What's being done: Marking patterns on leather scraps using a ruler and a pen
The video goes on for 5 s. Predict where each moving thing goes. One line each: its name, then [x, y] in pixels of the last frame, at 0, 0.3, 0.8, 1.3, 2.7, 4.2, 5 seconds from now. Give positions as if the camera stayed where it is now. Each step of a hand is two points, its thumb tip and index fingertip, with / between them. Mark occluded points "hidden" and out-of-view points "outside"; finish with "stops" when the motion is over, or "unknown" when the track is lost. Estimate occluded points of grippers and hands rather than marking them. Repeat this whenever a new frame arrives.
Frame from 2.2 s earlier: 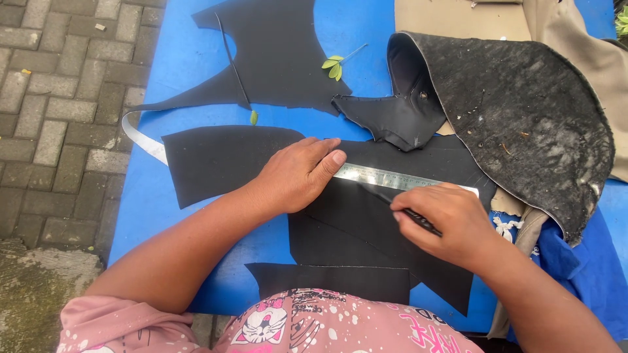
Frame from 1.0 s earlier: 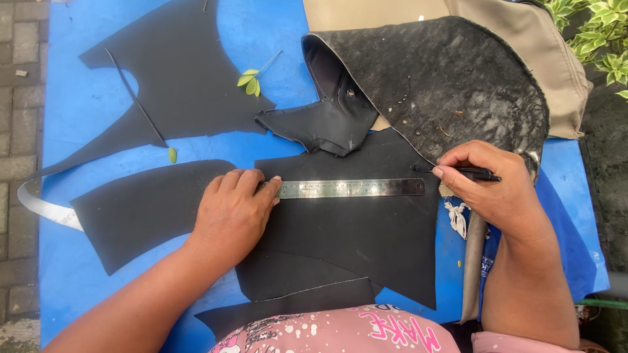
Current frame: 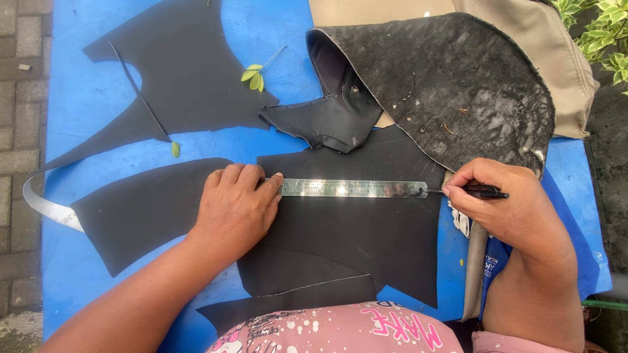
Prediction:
steel ruler: [326, 188] [325, 188] [324, 187] [319, 186] [324, 179] [313, 182] [319, 186]
black pen: [468, 192] [465, 191] [447, 179] [415, 181] [357, 208] [247, 176] [419, 163]
left hand: [276, 191]/[277, 175] [275, 190]/[279, 175] [277, 193]/[277, 175] [274, 197]/[264, 183] [277, 193]/[278, 181] [313, 254]/[293, 198] [298, 210]/[283, 179]
right hand: [453, 192]/[452, 196] [451, 190]/[450, 195] [430, 189]/[440, 176] [400, 181]/[409, 179] [357, 212]/[353, 209] [241, 177]/[239, 170] [416, 162]/[415, 159]

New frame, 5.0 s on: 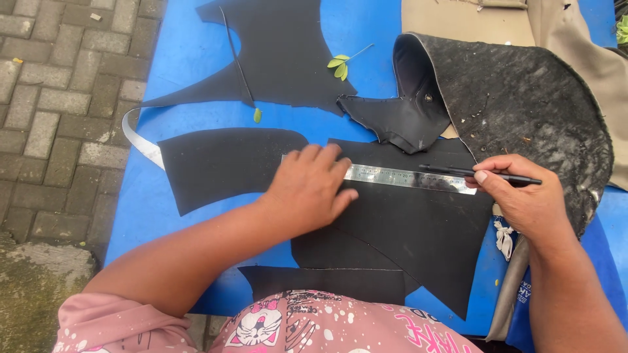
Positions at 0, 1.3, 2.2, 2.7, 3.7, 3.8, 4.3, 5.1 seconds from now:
steel ruler: [379, 176] [358, 176] [366, 178] [374, 181] [372, 181] [370, 181] [365, 180] [366, 184]
black pen: [481, 175] [334, 163] [379, 167] [334, 155] [513, 184] [513, 186] [497, 199] [341, 219]
left hand: [356, 194]/[346, 162] [354, 247]/[350, 190] [355, 242]/[354, 192] [352, 237]/[339, 183] [349, 220]/[352, 176] [348, 213]/[348, 175] [342, 207]/[334, 180] [336, 154]/[329, 160]
right hand: [478, 172]/[477, 170] [331, 162]/[329, 157] [372, 185]/[369, 177] [329, 155]/[325, 149] [493, 178]/[490, 184] [492, 179]/[492, 186] [497, 199]/[491, 202] [315, 215]/[312, 209]

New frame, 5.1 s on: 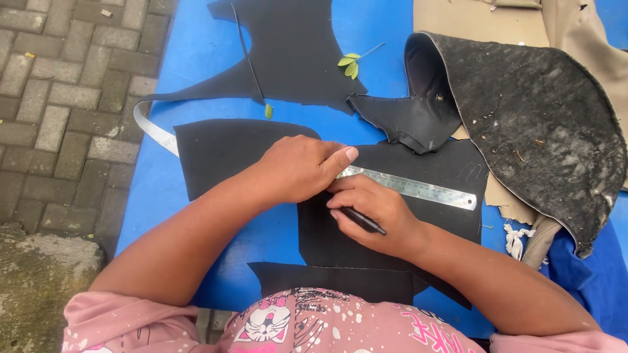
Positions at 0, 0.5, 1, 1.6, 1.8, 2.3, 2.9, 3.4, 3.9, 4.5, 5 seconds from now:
black pen: [355, 215] [399, 213] [528, 217] [547, 207] [542, 203] [529, 188] [325, 148] [451, 177] [535, 203] [536, 214] [430, 225]
left hand: [352, 149]/[343, 156] [356, 168]/[345, 152] [345, 202]/[358, 176] [346, 201]/[361, 173] [345, 201]/[360, 174] [352, 229]/[345, 180] [353, 231]/[341, 185] [352, 230]/[344, 183] [353, 235]/[347, 186] [353, 233]/[353, 180] [348, 187]/[347, 163]
right hand: [329, 210]/[326, 205] [380, 212]/[378, 212] [519, 222]/[511, 224] [533, 208]/[528, 208] [529, 203]/[523, 202] [509, 195]/[516, 182] [311, 153]/[312, 145] [438, 180]/[437, 174] [520, 203]/[517, 198] [527, 218]/[516, 212] [416, 230]/[420, 227]

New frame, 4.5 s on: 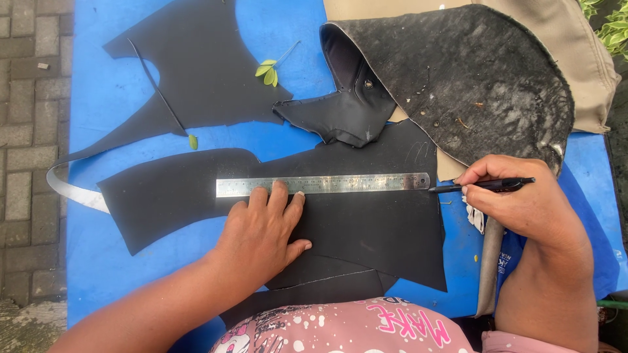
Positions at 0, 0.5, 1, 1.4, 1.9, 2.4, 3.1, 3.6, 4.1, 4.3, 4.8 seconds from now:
black pen: [481, 185] [370, 227] [255, 267] [264, 252] [394, 207] [482, 189] [448, 172] [459, 169] [485, 162] [475, 166] [480, 159]
left hand: [309, 245]/[294, 193] [288, 203]/[286, 177] [267, 178]/[275, 170] [273, 188]/[275, 173] [294, 200]/[280, 167] [283, 202]/[290, 183] [287, 198]/[289, 181] [287, 199]/[288, 183] [288, 196]/[288, 180] [288, 194]/[290, 173] [288, 191]/[280, 184]
right hand: [474, 190]/[461, 187] [357, 235]/[359, 231] [224, 252]/[229, 249] [237, 232]/[246, 235] [383, 209]/[379, 209] [476, 195]/[466, 191] [428, 173]/[433, 169] [449, 171]/[441, 169] [476, 167]/[466, 162] [464, 170]/[457, 167] [462, 158]/[461, 156]

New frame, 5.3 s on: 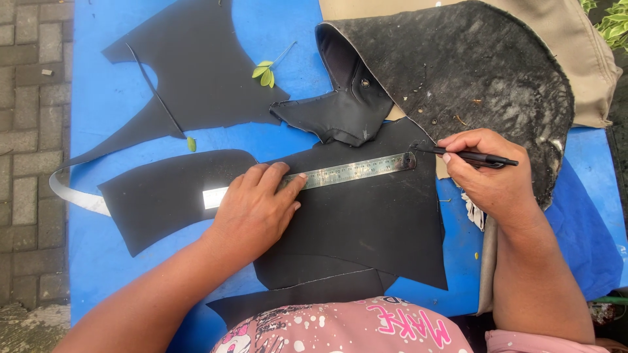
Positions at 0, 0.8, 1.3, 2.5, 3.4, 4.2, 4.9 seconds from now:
black pen: [464, 155] [402, 192] [458, 174] [457, 167] [399, 176] [323, 172] [341, 155]
left hand: [294, 200]/[300, 177] [300, 213]/[301, 189] [300, 213]/[305, 182] [300, 214]/[305, 184] [301, 214]/[302, 190] [315, 238]/[307, 195] [313, 241]/[306, 195]
right hand: [451, 153]/[450, 152] [384, 195]/[389, 192] [445, 179]/[442, 179] [440, 168]/[442, 166] [379, 182]/[383, 174] [318, 180]/[308, 172] [338, 161]/[327, 161]

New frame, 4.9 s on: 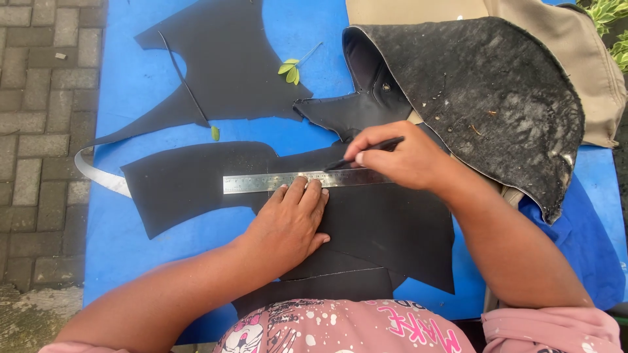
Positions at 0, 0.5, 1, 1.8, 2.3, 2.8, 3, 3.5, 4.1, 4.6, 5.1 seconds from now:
black pen: [363, 154] [481, 162] [440, 204] [327, 241] [472, 188] [476, 150] [480, 151] [473, 150] [466, 155] [450, 167] [441, 175]
left hand: [326, 237]/[323, 192] [330, 240]/[324, 188] [330, 234]/[327, 187] [313, 192]/[314, 174] [326, 221]/[322, 178] [327, 231]/[329, 186] [327, 231]/[327, 186] [326, 230]/[327, 185] [324, 227]/[322, 190] stops
right hand: [360, 159]/[349, 159] [484, 165]/[461, 165] [440, 208]/[422, 208] [302, 230]/[298, 227] [468, 190]/[455, 188] [457, 154]/[453, 155] [460, 154]/[456, 156] [456, 157]/[451, 161] [443, 151]/[446, 155] [425, 161]/[425, 160] [415, 168]/[415, 168]

